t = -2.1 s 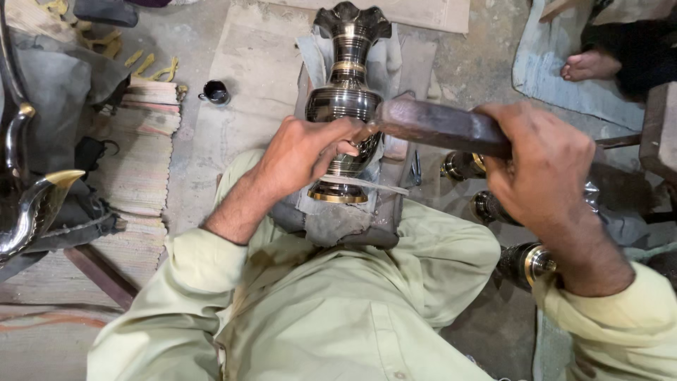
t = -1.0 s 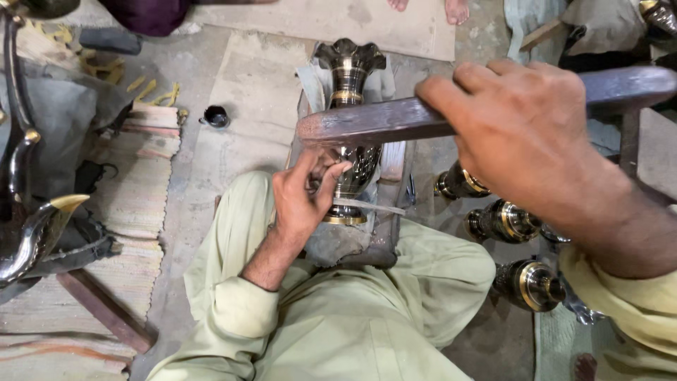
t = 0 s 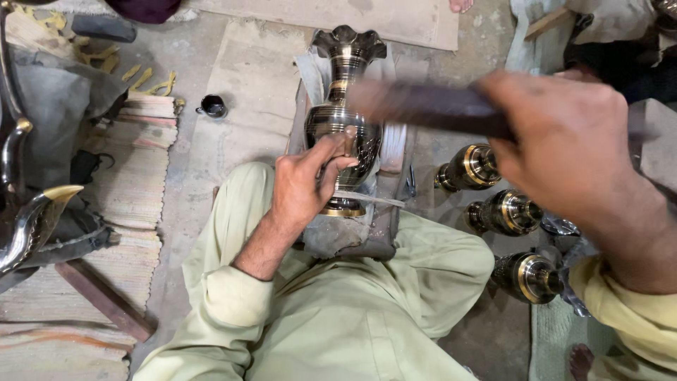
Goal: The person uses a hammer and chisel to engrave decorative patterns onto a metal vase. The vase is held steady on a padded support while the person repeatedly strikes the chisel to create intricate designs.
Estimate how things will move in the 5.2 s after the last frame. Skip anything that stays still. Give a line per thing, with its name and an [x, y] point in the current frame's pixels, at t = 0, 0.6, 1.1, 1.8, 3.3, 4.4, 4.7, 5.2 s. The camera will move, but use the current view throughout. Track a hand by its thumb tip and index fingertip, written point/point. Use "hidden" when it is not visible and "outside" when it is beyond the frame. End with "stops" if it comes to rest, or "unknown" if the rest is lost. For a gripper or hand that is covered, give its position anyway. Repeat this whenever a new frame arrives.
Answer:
dark wooden mallet bar: [492, 114] [452, 181] [503, 152] [493, 107] [509, 160] [484, 172] [553, 130] [531, 91]
small wooden-handled chisel: [347, 143] [371, 97] [409, 117] [392, 108] [413, 133] [411, 137] [408, 123] [377, 106]
left hand: [335, 161]/[345, 135] [369, 137]/[372, 105] [392, 140]/[408, 107] [383, 131]/[383, 105] [389, 152]/[405, 129] [385, 150]/[403, 133] [390, 146]/[404, 115] [375, 129]/[367, 104]
right hand: [492, 134]/[479, 88] [435, 201]/[434, 180] [467, 172]/[485, 153] [492, 128]/[509, 100] [474, 181]/[495, 163] [476, 186]/[494, 172] [503, 155]/[523, 137] [512, 104]/[510, 68]

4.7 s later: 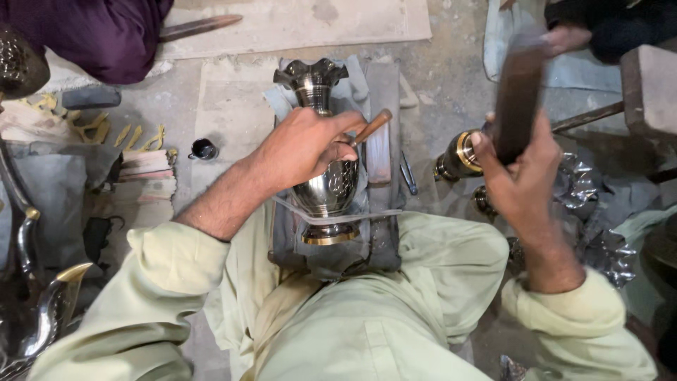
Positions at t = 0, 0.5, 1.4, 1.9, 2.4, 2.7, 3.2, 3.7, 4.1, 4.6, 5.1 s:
dark wooden mallet bar: [516, 106] [476, 76] [450, 111] [463, 104] [463, 84] [425, 54] [408, 79] [472, 75] [431, 124] [447, 134] [464, 101]
small wooden-handled chisel: [367, 130] [334, 119] [307, 106] [354, 130] [333, 129] [313, 146] [295, 159] [311, 146] [302, 108] [366, 136] [352, 140]
left hand: [355, 156]/[361, 124] [339, 142]/[324, 120] [327, 137]/[318, 122] [335, 153]/[345, 130] [337, 151]/[324, 133] [332, 157]/[313, 155] [319, 160]/[304, 159] [329, 158]/[311, 154] [322, 138]/[311, 117] [354, 161]/[359, 136] [339, 160]/[341, 138]
right hand: [472, 141]/[489, 119] [462, 91]/[447, 58] [452, 140]/[457, 113] [472, 121]/[476, 92] [452, 102]/[439, 69] [436, 61]/[417, 28] [427, 85]/[408, 63] [436, 90]/[409, 60] [429, 161]/[440, 134] [458, 152]/[471, 129] [454, 135]/[469, 106]

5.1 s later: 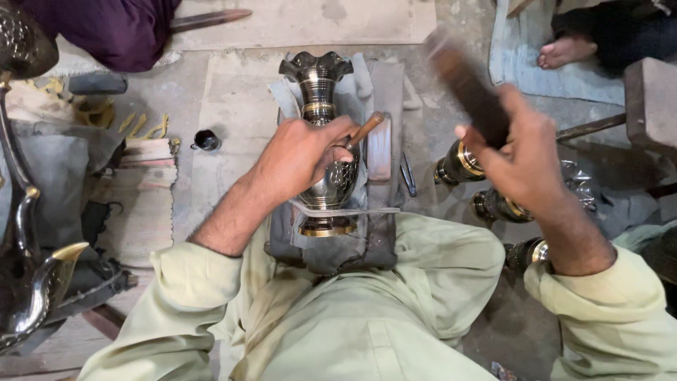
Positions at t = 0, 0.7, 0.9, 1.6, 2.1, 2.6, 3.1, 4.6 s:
dark wooden mallet bar: [478, 101] [443, 56] [423, 70] [462, 96] [426, 227] [493, 171] [453, 120] [482, 146]
small wooden-handled chisel: [362, 132] [307, 140] [302, 152] [277, 161] [291, 121] [378, 136] [363, 133] [387, 146]
left hand: [348, 152]/[351, 129] [324, 141]/[305, 138] [320, 148]/[304, 154] [303, 151]/[288, 154] [310, 154]/[307, 130] [363, 161]/[367, 139] [348, 155]/[356, 130] [352, 161]/[372, 146]
right hand: [465, 134]/[482, 106] [419, 76]/[399, 45] [397, 89]/[367, 62] [435, 122]/[410, 95] [421, 219]/[416, 209] [458, 179]/[476, 162] [467, 146]/[466, 113] [475, 172]/[486, 143]

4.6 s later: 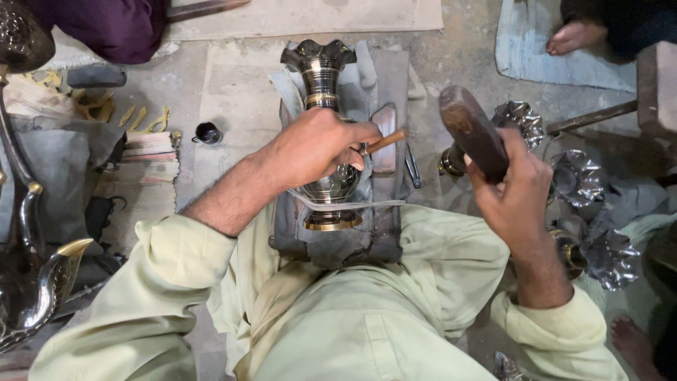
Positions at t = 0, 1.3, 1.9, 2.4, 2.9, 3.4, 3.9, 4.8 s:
dark wooden mallet bar: [478, 140] [457, 116] [451, 99] [474, 99] [465, 154] [485, 177] [452, 127] [453, 109]
small wooden-handled chisel: [381, 143] [351, 141] [308, 140] [350, 130] [379, 147] [382, 163] [350, 137] [314, 129]
left hand: [346, 160]/[366, 144] [343, 162]/[342, 138] [325, 152]/[310, 144] [348, 155]/[342, 132] [347, 158]/[374, 144] [356, 172]/[372, 157] [341, 158]/[344, 132] [325, 150]/[316, 142]
right hand: [472, 167]/[482, 137] [465, 139]/[459, 100] [441, 114]/[413, 80] [454, 124]/[473, 97] [464, 173]/[478, 148] [456, 190]/[472, 170] [471, 145]/[473, 107] [454, 132]/[437, 93]

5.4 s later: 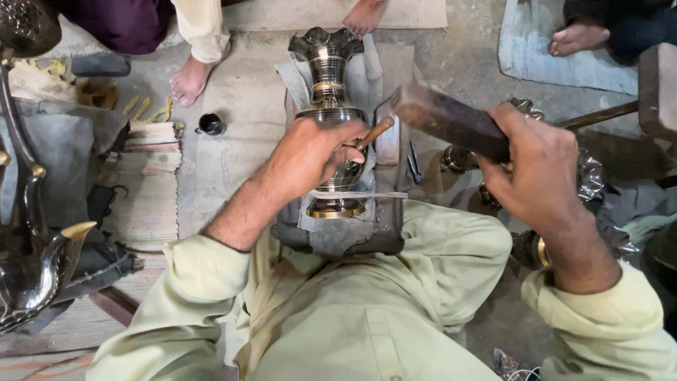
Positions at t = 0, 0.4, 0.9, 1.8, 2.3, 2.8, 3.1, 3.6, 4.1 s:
dark wooden mallet bar: [471, 129] [475, 143] [503, 143] [473, 100] [457, 114] [494, 131] [478, 150] [466, 168] [476, 148]
small wooden-handled chisel: [371, 135] [375, 140] [380, 147] [329, 149] [313, 138] [365, 143] [381, 146] [386, 148] [345, 162]
left hand: [346, 156]/[361, 134] [343, 152]/[365, 137] [360, 164]/[369, 144] [331, 160]/[330, 149] [333, 152]/[318, 145] [350, 158]/[358, 140] [356, 160]/[369, 146] [354, 162]/[374, 148] [332, 169]/[340, 159]
right hand: [480, 156]/[479, 115] [479, 175]/[481, 140] [476, 165]/[498, 146] [464, 113]/[435, 74] [455, 134]/[438, 100] [490, 146]/[484, 107] [486, 170]/[486, 138] [474, 192]/[479, 162] [468, 154]/[466, 120]

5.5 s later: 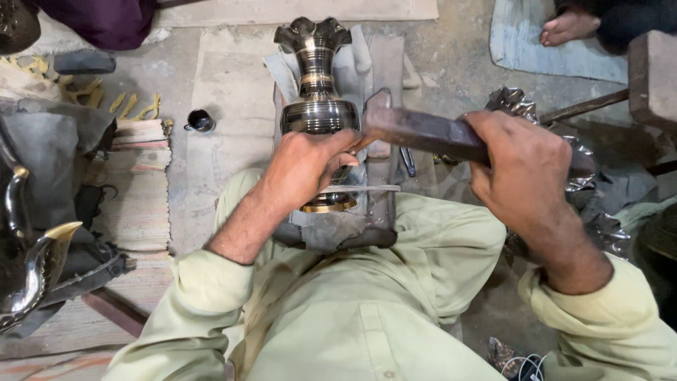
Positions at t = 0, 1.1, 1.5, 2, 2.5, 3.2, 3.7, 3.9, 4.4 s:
dark wooden mallet bar: [471, 141] [441, 192] [501, 146] [461, 133] [473, 135] [472, 176] [452, 187] [421, 194] [346, 221]
small wooden-handled chisel: [360, 145] [385, 157] [341, 155] [333, 150] [368, 149] [391, 163] [394, 161] [327, 131] [274, 160]
left hand: [351, 161]/[352, 141] [350, 166]/[378, 155] [329, 164]/[339, 148] [336, 163]/[334, 150] [347, 163]/[361, 144] [357, 167]/[386, 157] [369, 168]/[390, 157] [336, 149]/[332, 129] [304, 164]/[289, 155]
right hand: [476, 156]/[472, 124] [446, 217]/[454, 192] [457, 154]/[474, 133] [465, 143]/[461, 113] [476, 152]/[475, 120] [471, 188]/[481, 167] [445, 206]/[457, 188] [404, 212]/[415, 185] [355, 217]/[350, 201]

